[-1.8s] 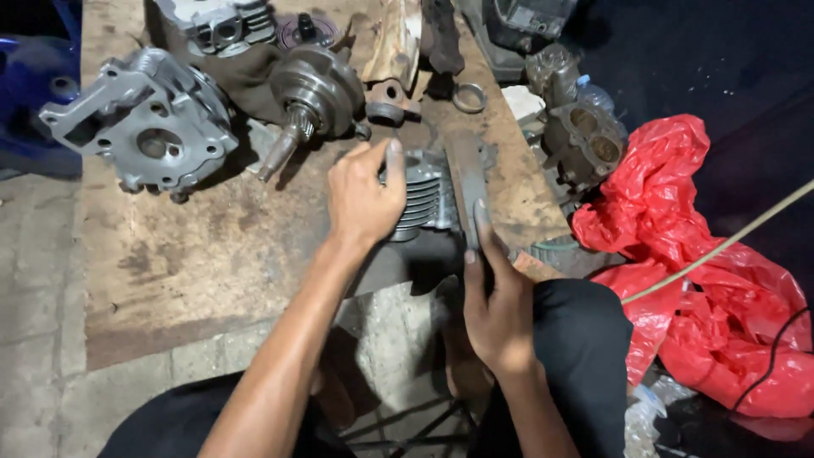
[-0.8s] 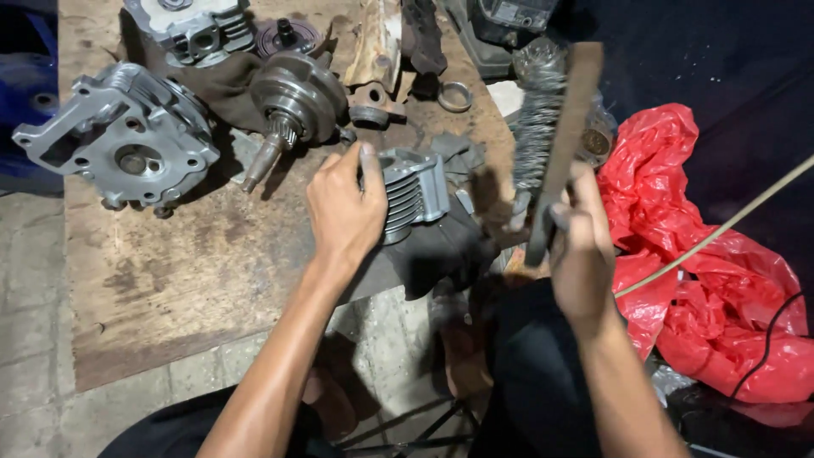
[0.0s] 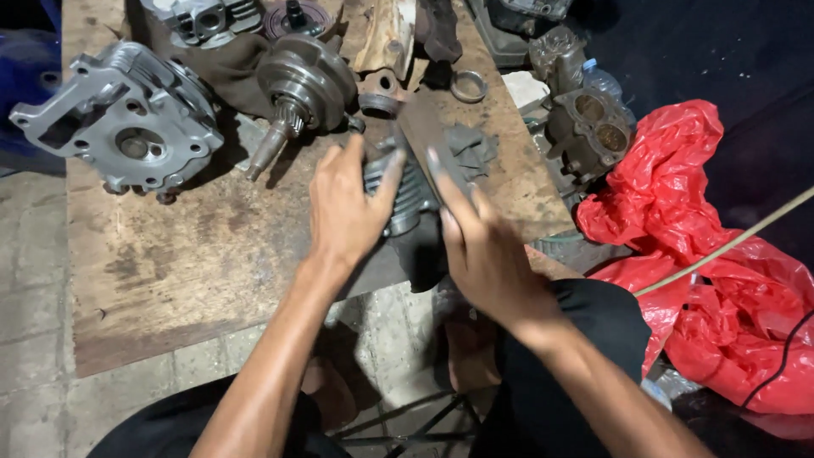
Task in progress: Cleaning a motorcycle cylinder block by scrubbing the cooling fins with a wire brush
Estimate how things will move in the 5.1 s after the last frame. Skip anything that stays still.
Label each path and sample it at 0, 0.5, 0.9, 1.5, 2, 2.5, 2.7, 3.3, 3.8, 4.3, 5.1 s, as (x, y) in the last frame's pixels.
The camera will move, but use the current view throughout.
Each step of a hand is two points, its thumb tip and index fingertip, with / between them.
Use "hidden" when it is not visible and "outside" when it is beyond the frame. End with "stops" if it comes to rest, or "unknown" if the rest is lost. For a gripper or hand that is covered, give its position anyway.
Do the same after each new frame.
wooden-handled wire brush: (435, 163) (430, 136) (450, 161) (464, 169) (463, 190) (468, 193) (462, 157) (455, 159) (450, 180) (454, 202) (438, 137)
left hand: (406, 162)/(375, 167) (406, 173)/(375, 177) (407, 172)/(375, 174) (404, 173)/(375, 175) (406, 174)/(376, 177) (418, 182)/(385, 179) (409, 175)/(378, 175) stops
right hand: (443, 215)/(430, 170) (440, 186)/(430, 143) (457, 205)/(442, 154) (480, 203)/(473, 151) (480, 206)/(475, 165) (478, 225)/(470, 177) (473, 190)/(466, 131) (469, 199)/(462, 145) (454, 227)/(453, 178) (457, 240)/(449, 194) (443, 196)/(433, 146)

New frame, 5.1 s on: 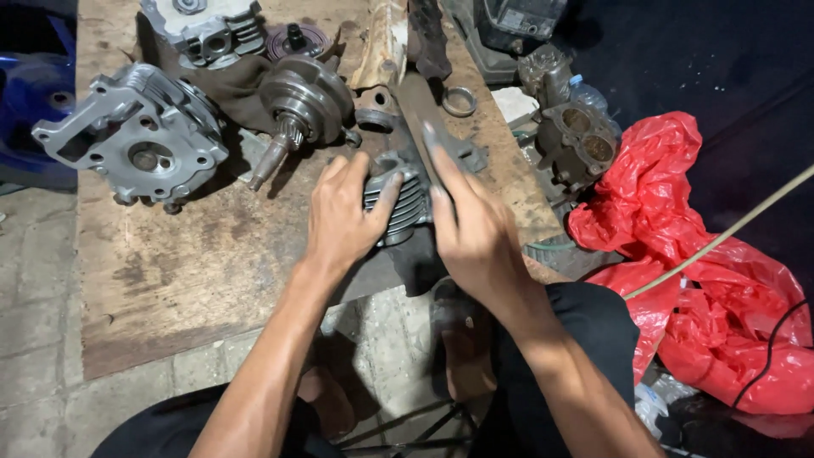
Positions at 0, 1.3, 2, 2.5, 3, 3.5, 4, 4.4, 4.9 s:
wooden-handled wire brush: (426, 142) (562, 170) (533, 219) (528, 221) (523, 218) (500, 219) (495, 213) (462, 152) (447, 201)
left hand: (398, 181)/(372, 184) (402, 196)/(376, 192) (405, 199)/(393, 183) (395, 175)/(378, 114) (396, 179)/(362, 105) (362, 159)/(339, 106) (386, 154)/(388, 137) (367, 172)/(368, 135) (357, 172)/(353, 150)
right hand: (432, 198)/(422, 151) (579, 158)/(551, 169) (547, 212)/(545, 227) (542, 213)/(540, 232) (539, 210)/(530, 227) (511, 211)/(514, 232) (507, 209)/(504, 234) (475, 209)/(485, 141) (462, 259)/(447, 202)

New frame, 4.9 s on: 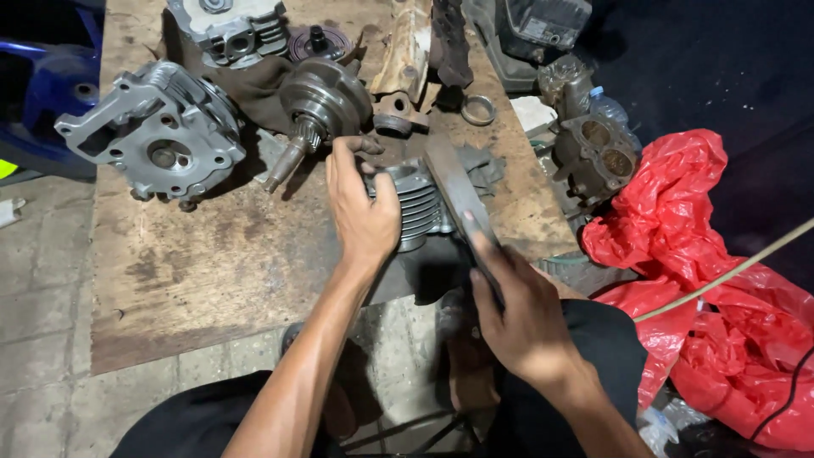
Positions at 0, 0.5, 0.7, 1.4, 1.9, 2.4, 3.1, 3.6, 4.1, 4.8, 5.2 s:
wooden-handled wire brush: (466, 214) (457, 194) (480, 224) (461, 171) (464, 175) (467, 225) (467, 166) (457, 172) (471, 194) (467, 230) (466, 195)
left hand: (374, 180)/(371, 157) (379, 181)/(373, 150) (376, 179)/(372, 154) (374, 177)/(372, 151) (377, 178)/(371, 145) (375, 178)/(374, 141) (377, 178)/(375, 145) (375, 179)/(374, 139) (377, 176)/(372, 139) (400, 189)/(398, 153) (397, 186)/(395, 151)
right hand: (478, 273)/(465, 215) (454, 252)/(452, 198) (498, 281)/(501, 237) (466, 213)/(471, 174) (462, 228)/(476, 184) (477, 274)/(482, 230) (462, 227)/(465, 184) (454, 241)/(459, 201) (476, 250)/(490, 210) (466, 281)/(479, 237) (454, 241)/(475, 208)

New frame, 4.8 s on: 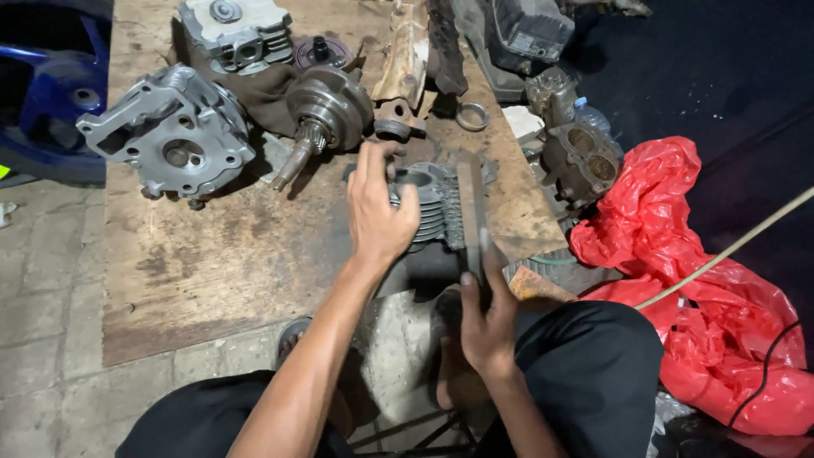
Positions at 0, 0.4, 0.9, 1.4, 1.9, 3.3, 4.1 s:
finned metal cylinder block: (415, 206) (419, 208) (414, 205) (414, 201) (419, 202) (434, 206) (419, 204)
wooden-handled wire brush: (469, 226) (468, 194) (472, 175) (469, 174) (509, 214) (504, 199) (490, 180)
left hand: (407, 190)/(405, 156) (404, 186)/(403, 154) (388, 181)/(388, 151) (386, 178)/(387, 151) (389, 177)/(387, 151) (426, 195)/(419, 177) (374, 175)/(362, 151)
right hand: (470, 273)/(481, 233) (459, 236)/(477, 206) (482, 217)/(488, 185) (469, 223)/(483, 189) (512, 260)/(525, 231) (514, 237)/(527, 196) (498, 218)/(508, 185)

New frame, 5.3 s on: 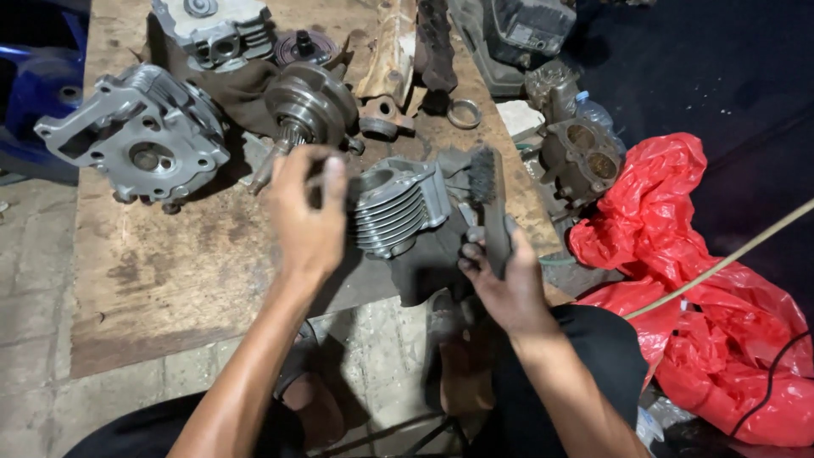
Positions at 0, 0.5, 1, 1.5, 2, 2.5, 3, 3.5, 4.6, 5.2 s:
finned metal cylinder block: (394, 207) (396, 204) (396, 205) (395, 205) (392, 205) (401, 205) (406, 202) (382, 217) (356, 202) (388, 205)
wooden-handled wire brush: (491, 210) (498, 190) (481, 194) (475, 200) stops
small folded piece of grey sandpaper: (468, 214) (468, 214) (466, 211) (474, 199) (498, 123) (485, 183) (456, 243) hidden hidden (452, 165)
left hand: (340, 161)/(341, 158) (403, 212)/(372, 156) (407, 221)/(373, 161) (402, 216)/(373, 161) (391, 209)/(365, 160) (360, 200)/(366, 176) (421, 211)/(382, 155) (404, 250)/(298, 167) (287, 181)/(286, 153) (405, 229)/(372, 172)
right hand: (509, 215)/(478, 229) (496, 228)/(513, 180) (471, 225)/(483, 219) (484, 203)/(484, 196) (514, 131)/(519, 112) (492, 199)/(482, 174) (456, 251)/(447, 240) (440, 218)/(431, 204) (389, 206)/(401, 170) (444, 179)/(445, 162)

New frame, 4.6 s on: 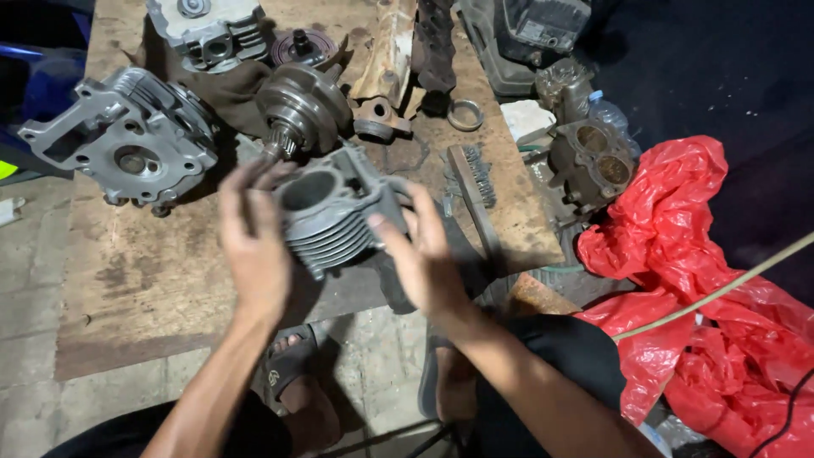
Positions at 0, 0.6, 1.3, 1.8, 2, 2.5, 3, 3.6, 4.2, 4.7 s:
finned metal cylinder block: (336, 211) (372, 213) (354, 209) (354, 205) (356, 207) (382, 229) (380, 228) (377, 230) (374, 226) (379, 222)
small folded piece of grey sandpaper: hidden (446, 170) (444, 175) (443, 179) (437, 203) hidden hidden hidden hidden (459, 143)
left hand: (260, 189)/(263, 160) (389, 239)/(356, 179) (369, 222)/(294, 162) (360, 210)/(289, 159) (351, 201)/(290, 161) (391, 235)/(328, 176) (385, 231)/(335, 180) (383, 235)/(338, 180) (384, 237)/(339, 181) (389, 238)/(345, 183)
right hand: (370, 216)/(387, 177) (437, 185)/(440, 167) (440, 218)/(428, 195) (441, 201)/(430, 168) (438, 213)/(425, 198) (441, 212)/(445, 213) (447, 172)/(443, 168) (383, 205)/(366, 192) (381, 210)/(368, 177) (464, 153)/(461, 141)

